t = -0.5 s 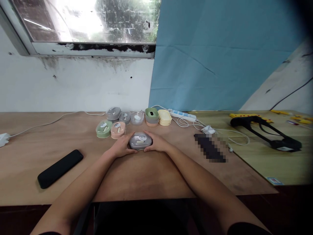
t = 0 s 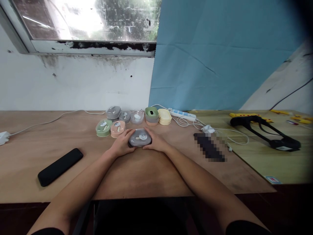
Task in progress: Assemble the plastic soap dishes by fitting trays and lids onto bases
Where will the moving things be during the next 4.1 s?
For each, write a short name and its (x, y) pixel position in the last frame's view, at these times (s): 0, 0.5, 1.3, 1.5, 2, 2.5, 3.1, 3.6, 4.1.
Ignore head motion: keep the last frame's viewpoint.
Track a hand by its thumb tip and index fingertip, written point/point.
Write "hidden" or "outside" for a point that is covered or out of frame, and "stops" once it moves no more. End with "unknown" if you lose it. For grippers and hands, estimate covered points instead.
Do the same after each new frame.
gray soap dish with clear lid: (140, 138) (127, 120) (125, 113) stops
cream soap dish base: (164, 114) (164, 114) (164, 114) (164, 114) (164, 114) (164, 114) (167, 110) (139, 131) (144, 144)
left hand: (135, 147)/(136, 130) (126, 130)/(118, 115) (130, 116)/(119, 112) (130, 117)/(119, 111) (133, 121)/(127, 110) (142, 142)/(142, 133) (143, 143)/(143, 135) (141, 138)/(135, 121) (147, 153)/(146, 138)
right hand: (144, 149)/(144, 126) (143, 145)/(150, 122) (145, 143)/(146, 125) (145, 142)/(146, 126) (149, 131)/(151, 121) (165, 121)/(168, 115) (169, 119)/(170, 118) (147, 129)/(146, 132) (156, 123)/(157, 120)

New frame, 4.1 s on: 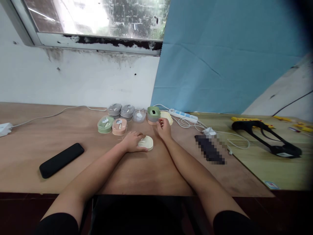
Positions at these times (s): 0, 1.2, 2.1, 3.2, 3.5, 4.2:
green slotted soap tray: (154, 112) (159, 107) (150, 134) (147, 133) (145, 135) (145, 138)
left hand: (147, 151)/(147, 136) (147, 148)/(147, 134) (138, 142)/(139, 126) (140, 144)/(136, 124) (139, 142)/(137, 128) (139, 146)/(138, 131)
right hand: (158, 122)/(159, 120) (160, 120)/(158, 119) (158, 130)/(158, 127) (153, 133)/(154, 125) (153, 136)/(152, 128) (150, 149)/(150, 129)

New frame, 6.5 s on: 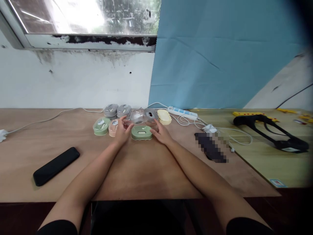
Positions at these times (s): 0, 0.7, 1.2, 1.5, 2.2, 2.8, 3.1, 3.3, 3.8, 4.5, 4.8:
green slotted soap tray: (141, 133) (141, 133) (142, 133) (142, 133) (142, 133) (144, 132) (143, 131) (140, 125) (98, 117) (99, 119) (99, 119)
clear plastic lid: (137, 117) (142, 125) (142, 127) (142, 129) (142, 130) (144, 130) (143, 129) (140, 123) (98, 114) (99, 117) (99, 117)
left hand: (133, 124)/(126, 117) (136, 129)/(130, 118) (140, 134)/(130, 119) (140, 134)/(134, 123) (140, 138)/(134, 123) (141, 142)/(137, 124) (140, 140)/(137, 122) (136, 134)/(132, 117) (106, 120)/(88, 115) (107, 121)/(87, 119) (104, 119)/(86, 120)
right hand: (151, 130)/(154, 118) (149, 132)/(152, 120) (149, 133)/(151, 123) (150, 133)/(151, 124) (149, 136)/(149, 124) (149, 137)/(149, 124) (148, 139)/(151, 121) (148, 138)/(153, 119) (155, 127)/(157, 118) (163, 123)/(165, 118) (165, 123)/(169, 117)

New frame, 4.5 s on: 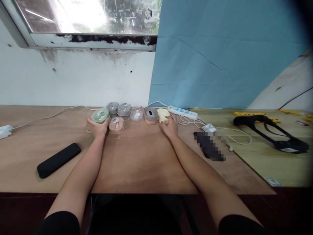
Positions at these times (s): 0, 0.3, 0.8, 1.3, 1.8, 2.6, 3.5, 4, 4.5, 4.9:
cream soap dish base: (163, 115) (163, 115) (164, 115) (168, 111) (166, 107) (143, 134) (143, 141) stops
gray slotted soap tray: (151, 114) (151, 114) (151, 114) (151, 114) (151, 114) (151, 114) (153, 113) (144, 119) (145, 127) (146, 128)
left hand: (108, 119)/(88, 116) (105, 117)/(88, 117) (102, 117)/(88, 113) (132, 130)/(130, 120) (135, 131)/(134, 121) (141, 146)/(141, 126) (141, 139)/(141, 131) (136, 132)/(129, 116) (138, 142)/(134, 119) (139, 146)/(135, 119)
right hand: (163, 122)/(165, 117) (165, 122)/(169, 116) (165, 123)/(165, 121) (170, 119)/(170, 118) (170, 118)/(170, 116) (152, 125)/(151, 130) (156, 120)/(155, 120) (152, 125)/(154, 122) (153, 121)/(155, 130) (154, 120)/(155, 130)

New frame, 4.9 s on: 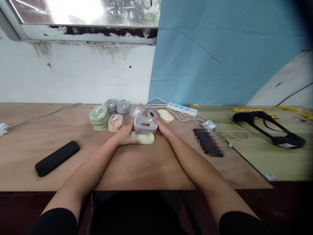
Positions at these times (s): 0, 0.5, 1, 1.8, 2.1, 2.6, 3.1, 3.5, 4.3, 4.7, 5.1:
gray slotted soap tray: (146, 125) (144, 129) (142, 130) (142, 130) (142, 130) (142, 131) (142, 132) (142, 131) (140, 132) stops
clear plastic lid: (136, 112) (136, 112) (136, 112) (136, 112) (136, 112) (136, 112) (136, 112) (137, 112) (135, 115) (139, 126) (139, 127)
left hand: (139, 143)/(135, 117) (139, 141)/(135, 118) (138, 139)/(135, 120) (138, 139)/(135, 122) (138, 139)/(135, 122) (139, 140)/(136, 124) (140, 122)/(138, 113) (138, 119)/(137, 112) (131, 123)/(126, 116) (132, 124)/(131, 117) (130, 121)/(130, 118)
right hand: (154, 117)/(154, 127) (151, 120)/(153, 128) (150, 122)/(153, 130) (149, 123)/(153, 131) (149, 124)/(152, 132) (148, 126)/(152, 132) (148, 126)/(151, 132) (148, 126)/(152, 132) (148, 125)/(150, 127) (145, 128)/(148, 115) (144, 132)/(144, 116)

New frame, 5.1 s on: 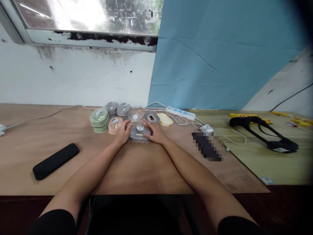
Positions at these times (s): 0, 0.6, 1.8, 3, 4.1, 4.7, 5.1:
left hand: (131, 124)/(130, 121) (131, 125)/(131, 122) (136, 130)/(133, 124) (139, 138)/(134, 124) stops

